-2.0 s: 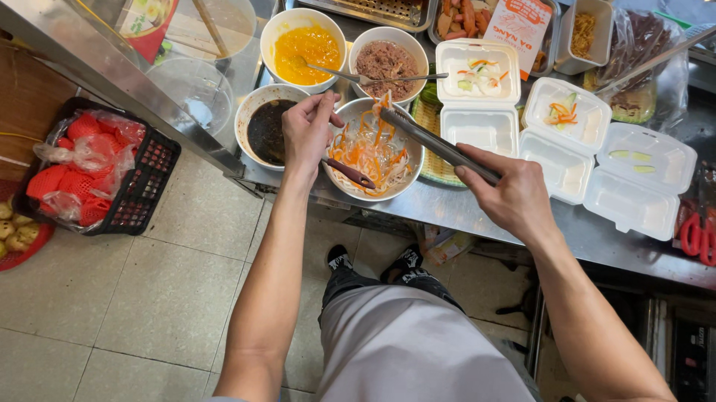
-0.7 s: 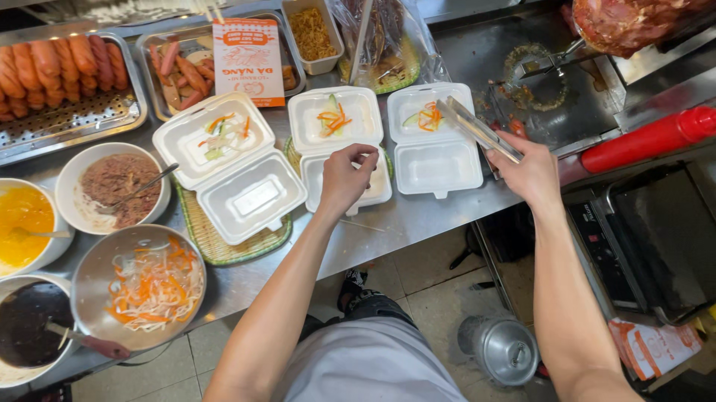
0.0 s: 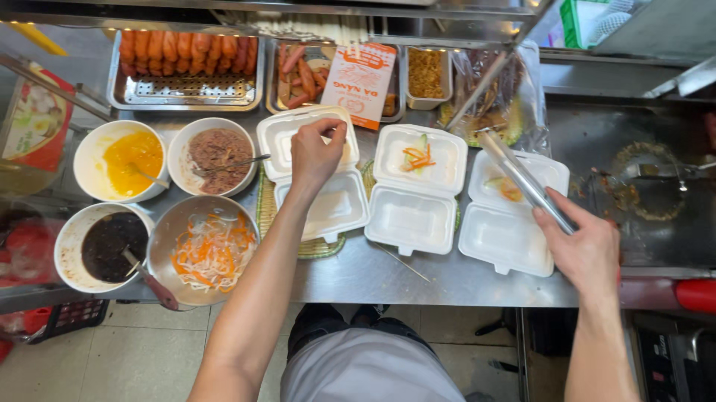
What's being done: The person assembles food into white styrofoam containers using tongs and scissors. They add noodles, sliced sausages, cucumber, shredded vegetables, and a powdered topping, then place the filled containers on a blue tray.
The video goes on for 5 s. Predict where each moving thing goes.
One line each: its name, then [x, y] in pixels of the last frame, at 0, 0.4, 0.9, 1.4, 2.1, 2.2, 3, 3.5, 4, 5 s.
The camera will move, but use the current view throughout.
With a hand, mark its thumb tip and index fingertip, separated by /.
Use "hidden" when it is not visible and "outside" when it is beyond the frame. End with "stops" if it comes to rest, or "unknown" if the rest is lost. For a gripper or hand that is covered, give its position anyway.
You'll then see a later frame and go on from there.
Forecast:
metal tongs: [526, 181] [360, 91] [590, 211] [622, 233] stops
red-handled scissors: [588, 249] [588, 249] [583, 237] [580, 227] [549, 273] [537, 259] [530, 246] [450, 206] [422, 202] [412, 197]
pink sausage strips: hidden hidden [314, 76] [352, 103] [523, 177] [529, 178] [513, 186] [505, 173] stops
pink sausage strips: hidden hidden hidden hidden hidden hidden hidden hidden [310, 84] [385, 107]
left hand: [343, 125]/[341, 124] [299, 88]/[299, 86] [320, 75]/[310, 80] [338, 110]/[331, 105] [499, 175]/[500, 172] [501, 175]/[503, 174] [495, 175]/[489, 177] [309, 76]/[300, 75] [310, 95]/[299, 83] [367, 108]/[371, 111]
right hand: [533, 212]/[548, 192] [375, 121]/[389, 104] [575, 241]/[597, 239] [594, 249]/[614, 241] [563, 275]/[534, 271] [557, 261]/[515, 264] [536, 242]/[506, 248] [451, 211]/[435, 212] [416, 210]/[409, 208] [421, 200]/[394, 205]

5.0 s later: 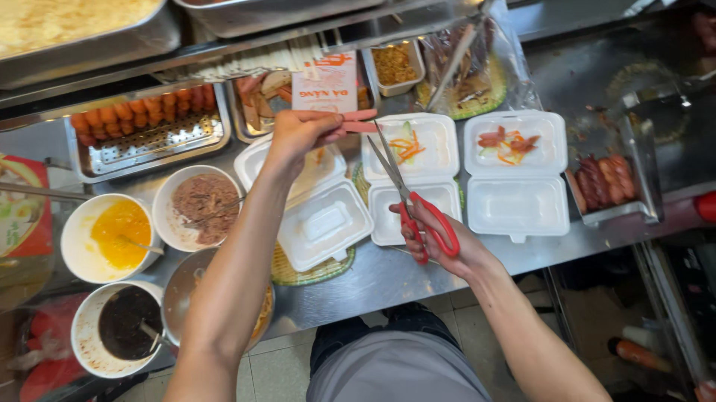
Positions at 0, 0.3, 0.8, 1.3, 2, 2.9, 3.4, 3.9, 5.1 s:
metal tongs: [643, 165] [643, 165] [643, 165] [643, 165] [643, 165] [643, 165] [643, 165] [643, 165] [559, 123]
red-handled scissors: [409, 199] [432, 204] [431, 205] [415, 202] [395, 205] [332, 209] [320, 220] [374, 211] [558, 194]
pink sausage strips: [356, 121] [391, 153] [400, 150] stops
reddish sausage piece: hidden hidden hidden hidden [283, 104] [276, 126] [272, 166] [286, 163] hidden
left hand: [336, 120]/[342, 122] [380, 148]/[385, 153] [384, 144]/[375, 152] [288, 109]/[290, 97] [280, 116]/[280, 103] [246, 123]/[253, 121] [253, 166]/[257, 166] [264, 156]/[266, 154] [310, 152]/[317, 153]
right hand: [419, 202]/[394, 212] [434, 208]/[414, 218] [435, 202]/[416, 216] [425, 205]/[406, 212] [404, 211]/[390, 214] [347, 212]/[325, 223] [329, 218]/[316, 234] [383, 216]/[378, 214] [584, 172]/[588, 151]

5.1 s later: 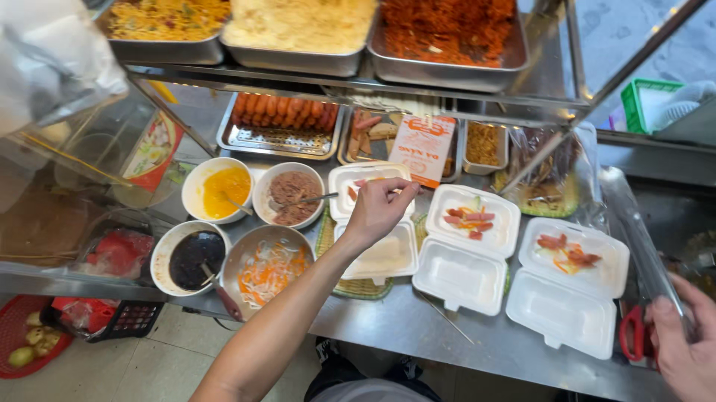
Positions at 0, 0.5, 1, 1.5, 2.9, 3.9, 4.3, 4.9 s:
metal tongs: [640, 246] [292, 14] [337, 23] [391, 37] [327, 9] [487, 42] [530, 237] [562, 165]
left hand: [413, 188]/[415, 192] [289, 143]/[297, 138] [291, 142]/[300, 140] [321, 162]/[328, 162] [319, 151]/[326, 148] [352, 163]/[359, 160] [432, 213]/[436, 213] [392, 154]/[403, 159]
right hand: [656, 300]/[665, 284] [326, 22]/outside [368, 20]/outside [435, 60]/[440, 32] [359, 8]/outside [527, 69]/[535, 46] [549, 263]/[566, 249] [597, 196]/[593, 168]

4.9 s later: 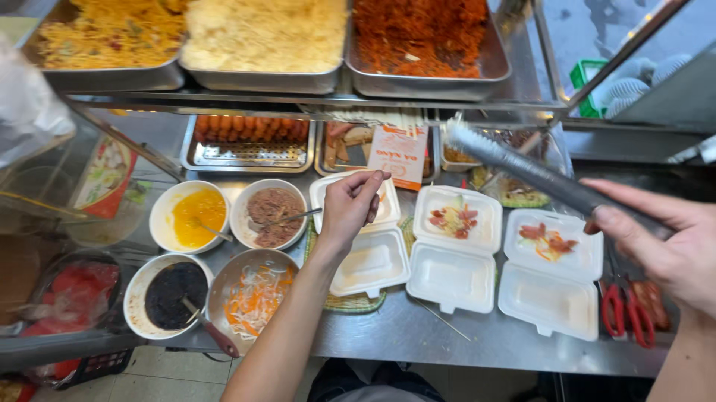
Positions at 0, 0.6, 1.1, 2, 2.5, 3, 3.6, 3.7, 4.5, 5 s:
metal tongs: [554, 182] [332, 6] [371, 19] [618, 277] [585, 241] [463, 219] [393, 232] [394, 235] [530, 10] [536, 8]
left hand: [378, 175]/[389, 177] [311, 164]/[322, 163] [327, 165]/[339, 164] [487, 242]/[490, 246] [460, 228]/[463, 232] [374, 199]/[386, 205] [359, 211]/[350, 205] [355, 207]/[349, 204] [369, 168]/[369, 167] [392, 160]/[392, 162]
right hand: [589, 211]/[581, 181] [348, 9]/outside [393, 27]/[401, 5] [627, 305]/[643, 289] [605, 270]/[609, 253] [483, 244]/[482, 226] [413, 261]/[416, 234] [419, 261]/[422, 233] [554, 13]/outside [557, 15]/outside

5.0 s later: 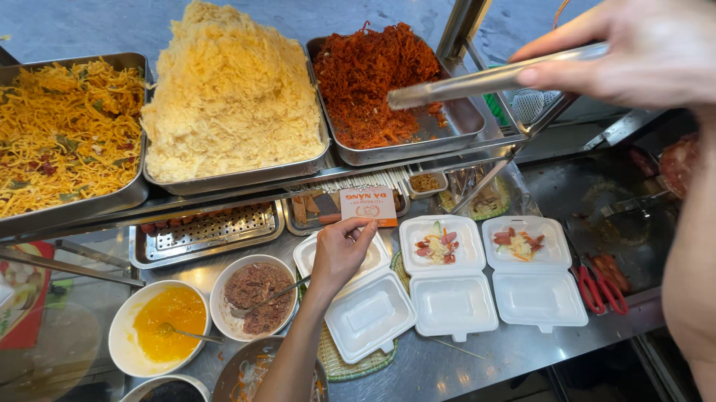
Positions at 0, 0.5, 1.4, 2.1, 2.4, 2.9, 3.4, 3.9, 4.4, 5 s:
metal tongs: [498, 78] [489, 94] [476, 110] [459, 205] [377, 272] [471, 174] [463, 104] [559, 208] [522, 251] [473, 109]
left hand: [375, 224]/[373, 223] [368, 229]/[369, 229] [362, 242]/[362, 241] [286, 256]/[302, 255] [287, 272]/[296, 267] [316, 244]/[320, 240] [347, 244]/[347, 241] [388, 251]/[385, 246] [394, 257]/[395, 256] [361, 229]/[372, 238]
right hand: [522, 86]/[516, 68] [512, 111]/[506, 79] [508, 126]/[504, 100] [503, 233]/[492, 206] [406, 284]/[403, 261] [511, 209]/[504, 174] [495, 119]/[493, 91] [600, 232]/[592, 209] [552, 277]/[553, 249] [504, 117]/[507, 87]

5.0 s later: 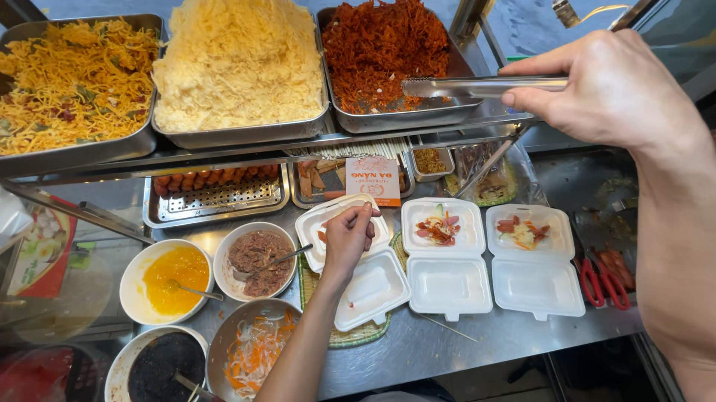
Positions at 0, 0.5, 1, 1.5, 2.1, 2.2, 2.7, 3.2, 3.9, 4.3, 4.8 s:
metal tongs: [487, 87] [632, 141] [586, 266] [537, 186] [72, 94] [55, 86] [208, 69] [384, 229] [393, 222] [479, 237] [301, 164]
left hand: [369, 206]/[379, 217] [411, 214]/[420, 226] [478, 247]/[481, 257] [373, 211]/[376, 215] [53, 215]/[22, 183] [63, 212]/[43, 180] [176, 210]/[179, 187] [281, 248]/[286, 237] [281, 248]/[290, 240] [335, 241]/[344, 239] [227, 225]/[233, 223]
right hand: [517, 96]/[523, 67] [672, 176]/[672, 148] [602, 291]/[614, 270] [575, 217]/[566, 182] [96, 96]/[76, 59] [81, 89]/[66, 47] [241, 85]/[239, 47] [408, 240]/[406, 219] [412, 235]/[413, 217] [495, 250]/[501, 230] [342, 188]/[336, 148]

